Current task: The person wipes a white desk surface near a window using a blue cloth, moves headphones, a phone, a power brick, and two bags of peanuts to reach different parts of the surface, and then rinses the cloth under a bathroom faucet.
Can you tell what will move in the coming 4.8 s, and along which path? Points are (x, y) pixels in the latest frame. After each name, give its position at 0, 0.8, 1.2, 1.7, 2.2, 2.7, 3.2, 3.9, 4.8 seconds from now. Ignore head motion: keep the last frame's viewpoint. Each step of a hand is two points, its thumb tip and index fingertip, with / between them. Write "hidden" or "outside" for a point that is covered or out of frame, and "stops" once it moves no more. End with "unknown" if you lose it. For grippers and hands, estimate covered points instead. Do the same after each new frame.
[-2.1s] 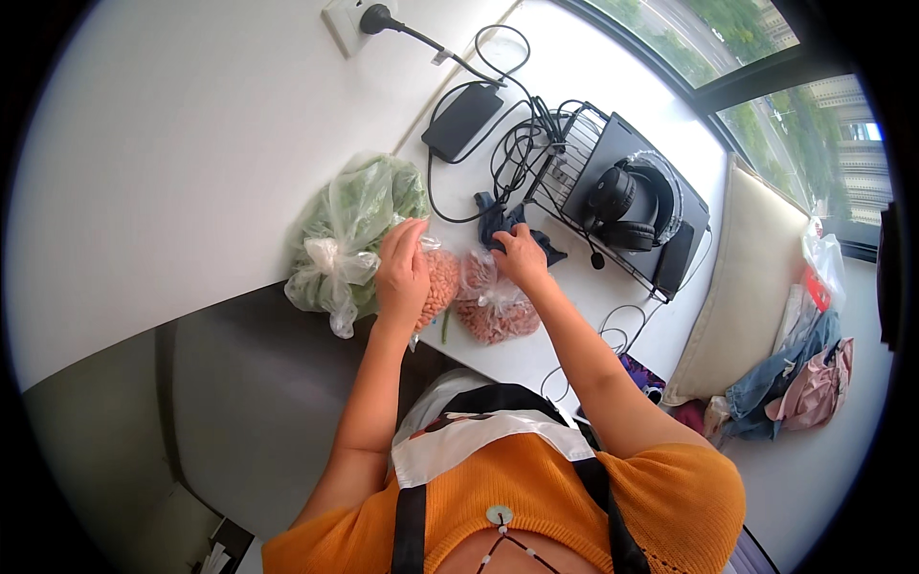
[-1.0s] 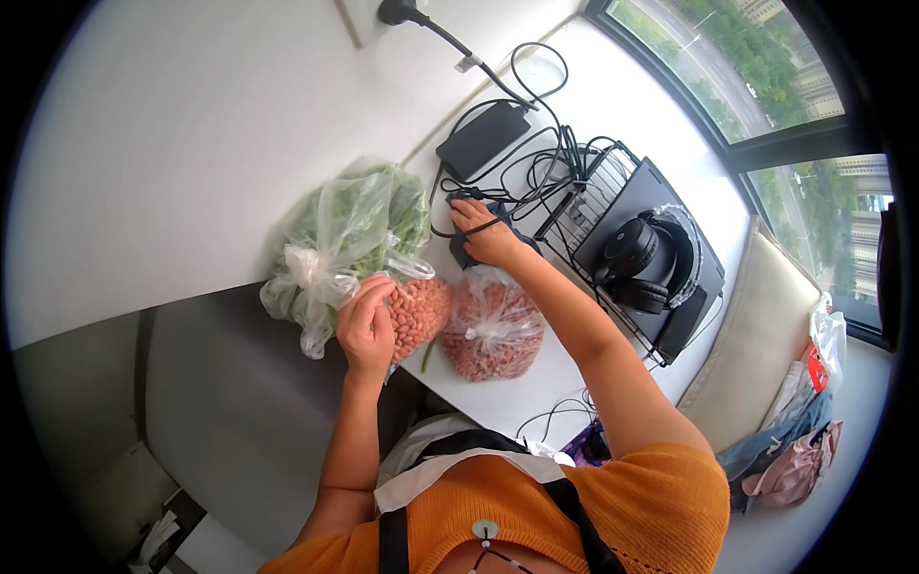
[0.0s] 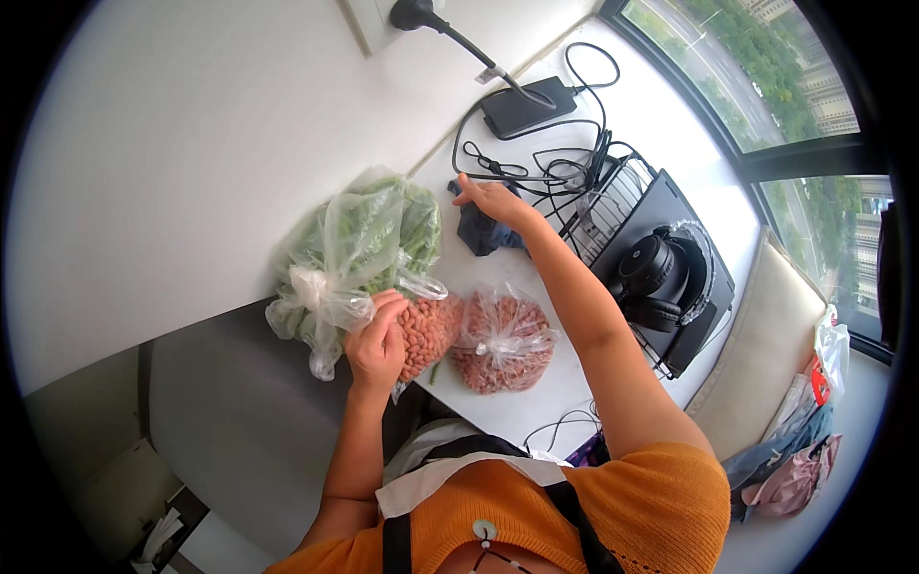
blue cloth: (487, 225) (487, 188) (512, 236) (549, 276) (587, 326) (556, 374) (566, 325) (583, 331) (498, 394)
knotted plastic bag of peanuts: (503, 342) (503, 342) (503, 342) (503, 342) (508, 340) (498, 331) (489, 363) (497, 361) (524, 288)
right hand: (457, 184)/(460, 201) (447, 204)/(425, 189) (489, 261)/(465, 255) (541, 289)/(526, 273) (576, 333)/(579, 309) (550, 377)/(561, 359) (553, 325)/(566, 301) (582, 349)/(581, 328) (488, 408)/(486, 389)

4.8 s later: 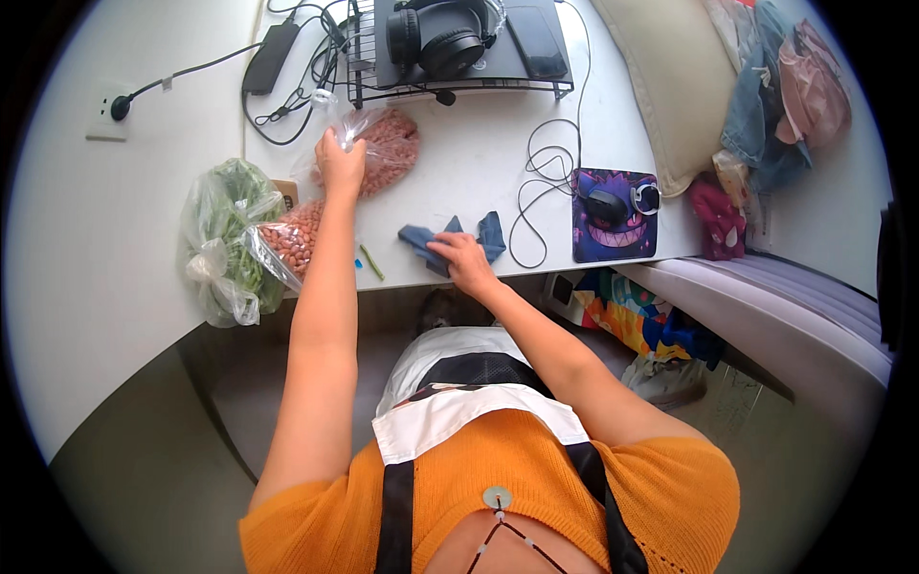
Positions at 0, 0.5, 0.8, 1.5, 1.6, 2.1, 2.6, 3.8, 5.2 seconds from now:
blue cloth: (452, 243) (468, 234) (499, 215) (505, 200) stops
purple mouse pad: (615, 215) (615, 215) (615, 215) (615, 215) (613, 216) (606, 217) (616, 219) (669, 220) (656, 216)
black wired mouse: (605, 208) (605, 208) (605, 208) (605, 208) (605, 208) (593, 209) (605, 214) (644, 215) (644, 215)
smartwatch with light band: (646, 198) (646, 198) (646, 198) (646, 198) (646, 198) (636, 200) (638, 199) (658, 169) (658, 145)
left hand: (358, 139)/(331, 125) (407, 206)/(405, 186) (423, 189)/(425, 175) (522, 222)/(521, 213) (547, 231)/(540, 222) (552, 219)/(544, 214) (555, 226)/(553, 224) (583, 229)/(582, 227) (563, 207)/(563, 205)
right hand: (455, 261)/(431, 245) (466, 249)/(454, 224) (501, 227)/(501, 202) (629, 234)/(629, 229) (646, 232)/(647, 226) (635, 221)/(636, 221) (650, 225)/(651, 221) (670, 190)/(674, 178) (677, 145)/(672, 140)

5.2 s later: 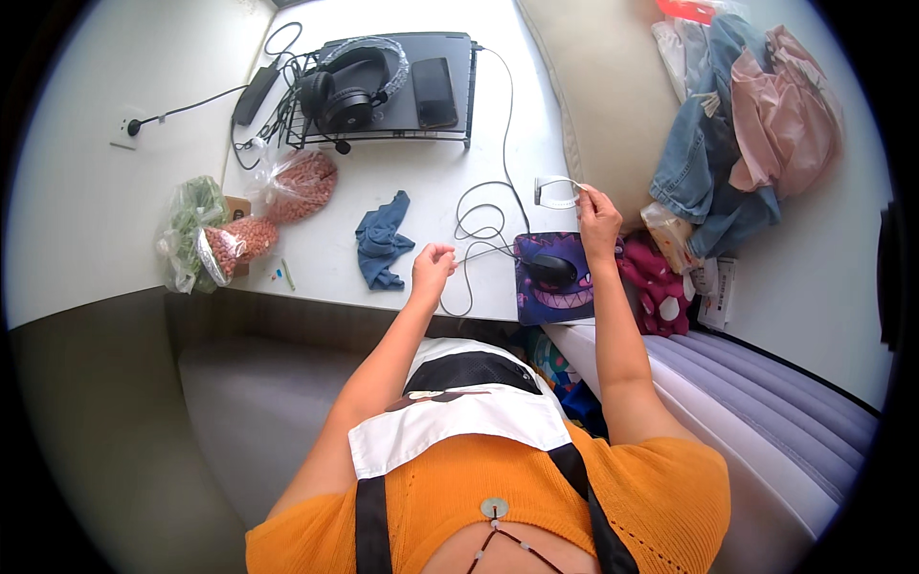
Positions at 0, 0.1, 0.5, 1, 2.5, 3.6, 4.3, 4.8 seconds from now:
smartwatch with light band: (556, 192) (546, 186) (505, 91) (450, 45) (441, 51) stops
left hand: (450, 253)/(453, 250) (435, 242)/(437, 240) (402, 158)/(407, 154) (407, 106)/(410, 104) (398, 135)/(402, 132) (381, 152)/(386, 149) (366, 173)/(371, 170) (367, 207)/(371, 204)
right hand: (583, 192)/(579, 187) (570, 177)/(566, 174) (523, 84)/(514, 91) (470, 31)/(470, 39) (472, 96)/(488, 83) (427, 112)/(467, 81) (436, 125)/(468, 89) (435, 140)/(456, 95)

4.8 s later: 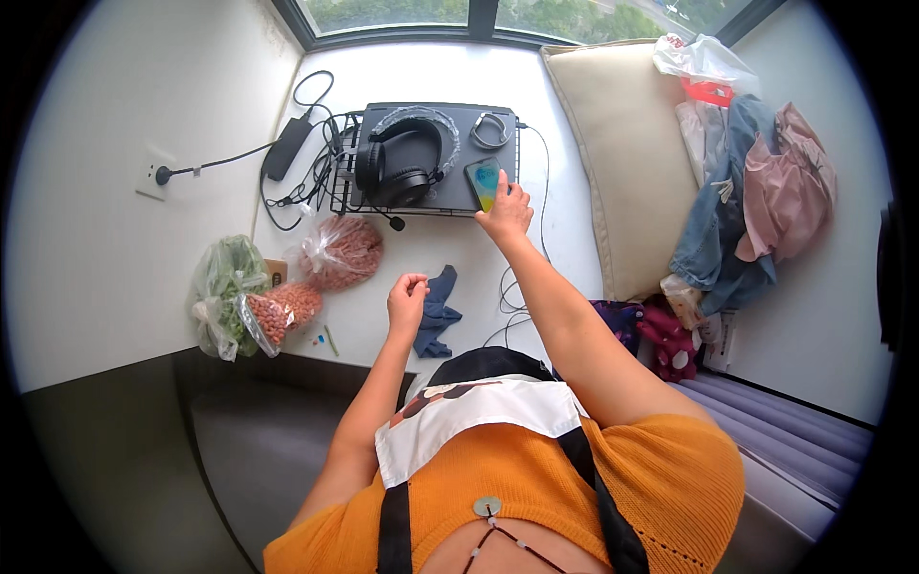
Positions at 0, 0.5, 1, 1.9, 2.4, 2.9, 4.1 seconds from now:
blue cloth: (437, 311) (437, 311) (437, 311) (437, 311) (437, 311) (430, 280) (435, 321)
black smartphone: (485, 185) (563, 274) (614, 339) (619, 338) (617, 348) stops
left hand: (421, 281)/(424, 278) (468, 299)/(471, 296) (481, 333)/(484, 329) (470, 353)/(471, 348) (410, 353)/(411, 348) (388, 340)/(390, 336) (368, 349)/(369, 345)
right hand: (483, 216)/(503, 173) (556, 301)/(584, 266) (602, 361)/(630, 337) (606, 349)/(627, 329) (461, 321)/(460, 302) (422, 275)/(417, 251) (436, 321)/(406, 308)

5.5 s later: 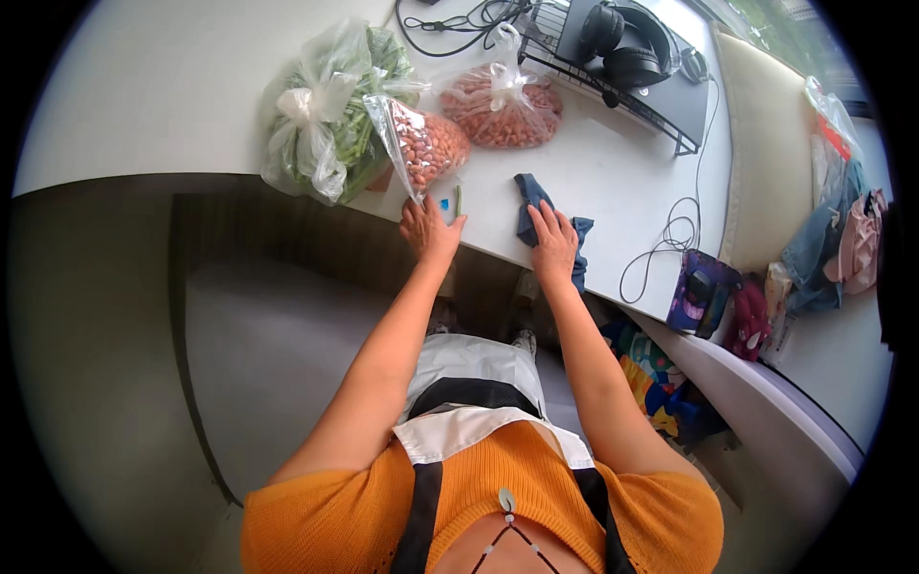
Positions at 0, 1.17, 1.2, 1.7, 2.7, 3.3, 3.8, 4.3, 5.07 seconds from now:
blue cloth: (550, 227) (533, 234) (529, 234) (480, 212) (618, 261) (611, 256) (638, 254) stops
left hand: (463, 219)/(425, 189) (433, 196)/(440, 185) (432, 195)/(439, 185) (408, 201)/(416, 190) (407, 197)/(417, 181) (421, 224)/(426, 204) (539, 224)/(545, 207) (614, 247)/(619, 232) (636, 234)/(634, 223)
right hand: (547, 238)/(534, 206) (523, 251)/(513, 216) (520, 251)/(508, 216) (466, 220)/(447, 193) (609, 266)/(623, 241) (593, 263)/(605, 233) (635, 256)/(644, 242) (672, 242)/(683, 220) (691, 224)/(692, 224)

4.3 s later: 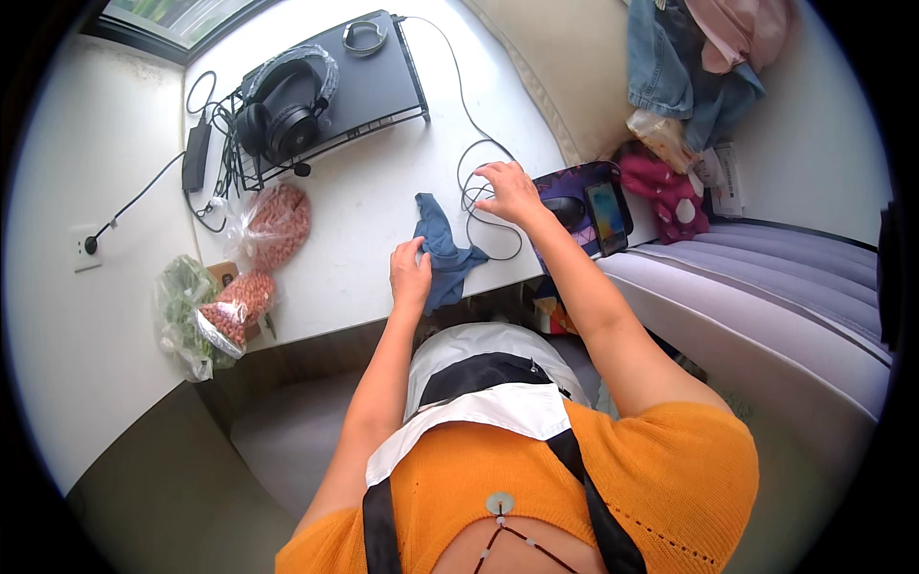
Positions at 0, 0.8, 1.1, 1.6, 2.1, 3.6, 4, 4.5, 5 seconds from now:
left hand: (425, 255)/(420, 239) (449, 221)/(445, 210) (457, 220)/(451, 210) (488, 219)/(479, 206) (490, 209)/(479, 197) (474, 214)/(466, 204) (487, 206)/(480, 195) (519, 203)/(513, 191) (492, 210)/(485, 199)
right hand: (481, 203)/(478, 173) (516, 154)/(521, 151) (534, 124)/(538, 127) (635, 90)/(637, 85) (608, 106)/(602, 90) (495, 155)/(499, 148) (579, 146)/(584, 143) (636, 161)/(642, 153) (625, 172)/(636, 144)

